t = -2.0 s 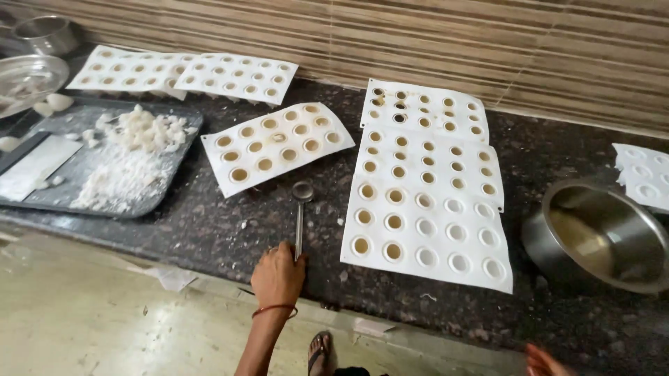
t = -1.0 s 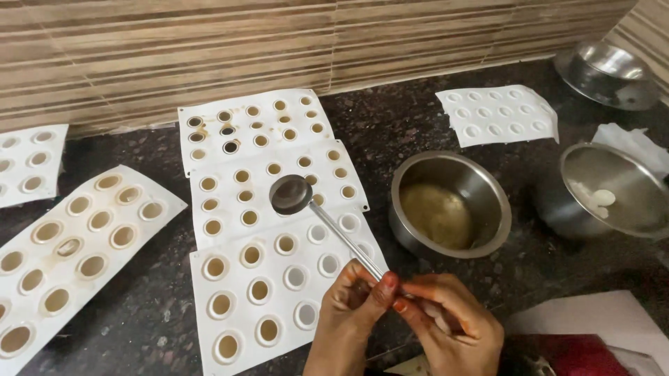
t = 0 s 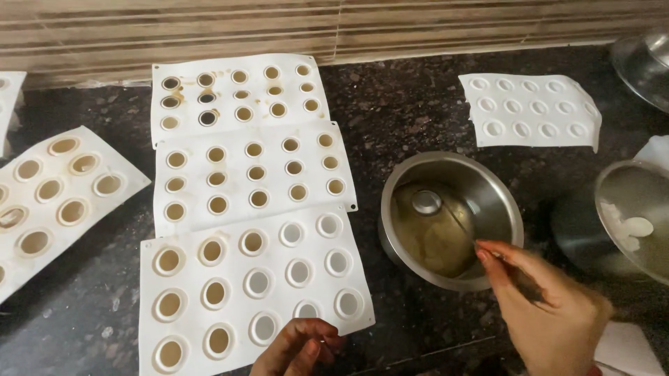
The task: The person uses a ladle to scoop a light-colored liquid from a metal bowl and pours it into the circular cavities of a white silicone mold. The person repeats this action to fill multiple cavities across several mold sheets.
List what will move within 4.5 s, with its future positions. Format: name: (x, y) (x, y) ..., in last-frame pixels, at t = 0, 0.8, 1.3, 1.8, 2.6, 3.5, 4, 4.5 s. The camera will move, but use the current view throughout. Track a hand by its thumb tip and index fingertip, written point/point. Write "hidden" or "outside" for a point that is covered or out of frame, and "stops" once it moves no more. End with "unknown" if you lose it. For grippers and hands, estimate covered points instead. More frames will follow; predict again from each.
small steel ladle: (455, 219) (464, 227) (468, 201) (470, 190) (221, 239) (219, 247) (213, 252) (212, 254)
left hand: (316, 338)/(329, 332) (281, 337)/(293, 331) (167, 353)/(182, 342) (93, 373)/(84, 358) (106, 372)/(108, 370) outside/(105, 375) outside/(110, 375) outside/(102, 375)
right hand: (489, 253)/(495, 235) (506, 234)/(513, 219) unknown

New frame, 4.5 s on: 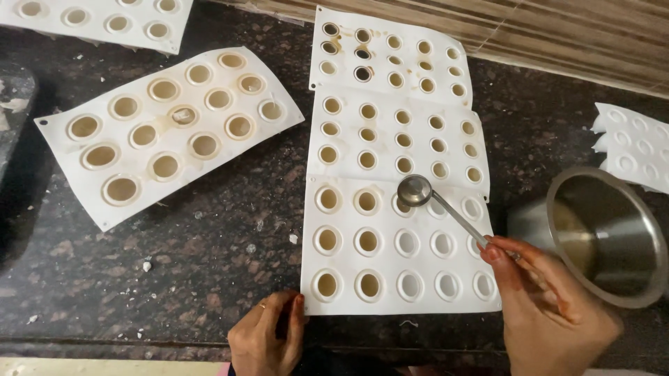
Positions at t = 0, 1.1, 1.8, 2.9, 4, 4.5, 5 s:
small steel ladle: (451, 211) (453, 218) (460, 226) (667, 227) (624, 241) (581, 217) (539, 195)
left hand: (298, 298)/(294, 295) (297, 190)/(306, 193) (307, 186)/(307, 181) (305, 189)/(306, 185) (302, 187)/(305, 185) (308, 182)/(310, 181) (307, 182)/(310, 181)
right hand: (499, 249)/(505, 235) (488, 266)/(495, 250) (483, 287)/(490, 272) outside outside unknown

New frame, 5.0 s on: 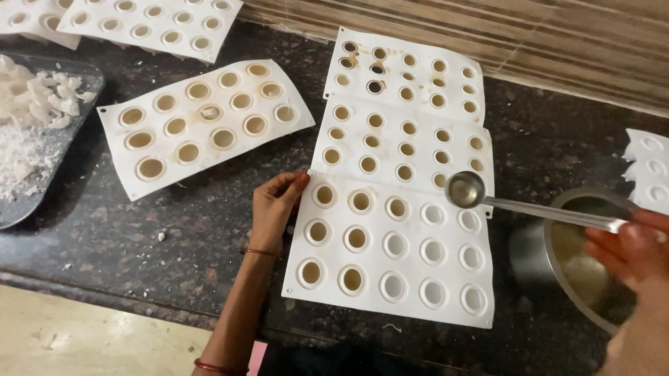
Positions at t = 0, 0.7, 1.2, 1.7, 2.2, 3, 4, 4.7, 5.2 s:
small steel ladle: (531, 209) (451, 205) (439, 209) (432, 212) (426, 216) (423, 221) (641, 261) (613, 262) (570, 249)
right hand: (620, 223)/(624, 215) (499, 219)/(506, 209) (480, 243)/(488, 228) (467, 257)/(474, 243) (454, 269)/(459, 253) (444, 286)/(449, 270) outside (663, 280)/outside unknown

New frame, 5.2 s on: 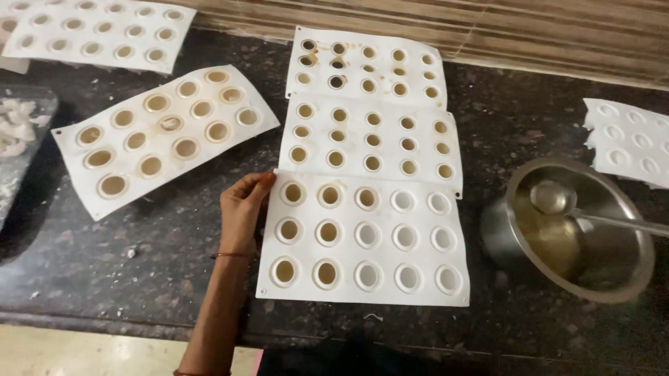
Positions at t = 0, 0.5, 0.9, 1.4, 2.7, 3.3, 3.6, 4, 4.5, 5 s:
small steel ladle: (524, 220) (483, 212) (417, 225) (399, 235) (387, 255) (392, 257) (409, 244) (408, 216) (656, 216) (593, 219)

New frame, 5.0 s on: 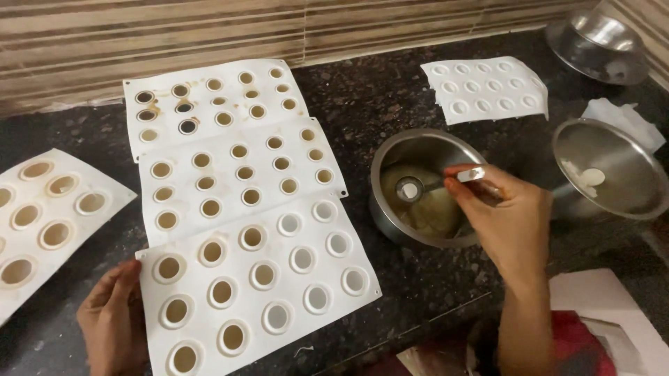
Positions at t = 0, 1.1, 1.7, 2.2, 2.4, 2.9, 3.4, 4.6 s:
small steel ladle: (439, 185) (474, 186) (471, 180) (387, 196) (317, 232) (276, 250) (272, 262) (214, 310)
left hand: (130, 268)/(138, 264) (134, 264)/(140, 261) (127, 261)/(136, 257) (128, 254)/(137, 249) (125, 252)/(136, 248) (126, 252)/(136, 248) (125, 255)/(136, 249) (124, 258)/(135, 252)
right hand: (452, 184)/(454, 165) (511, 170)/(515, 158) (517, 164)/(516, 173) (424, 170)/(421, 171) (351, 205)/(348, 198) (297, 239)/(297, 222) (295, 262)/(288, 240) (235, 347)/(224, 331)

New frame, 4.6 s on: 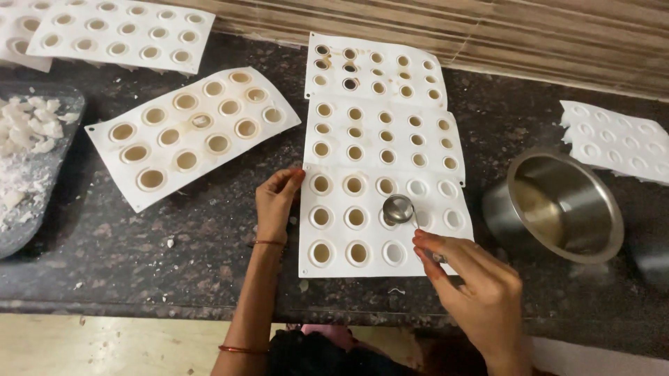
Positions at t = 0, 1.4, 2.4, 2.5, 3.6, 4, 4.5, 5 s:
small steel ladle: (415, 220) (635, 165) (580, 193) (598, 194) (483, 178) (445, 192) (440, 196) (439, 203)
right hand: (421, 253)/(422, 236) outside (606, 195)/(612, 182) (631, 191)/(637, 179) (532, 160)/(529, 152) (467, 183)/(469, 172) (460, 196)/(463, 181) (459, 216)/(461, 198)

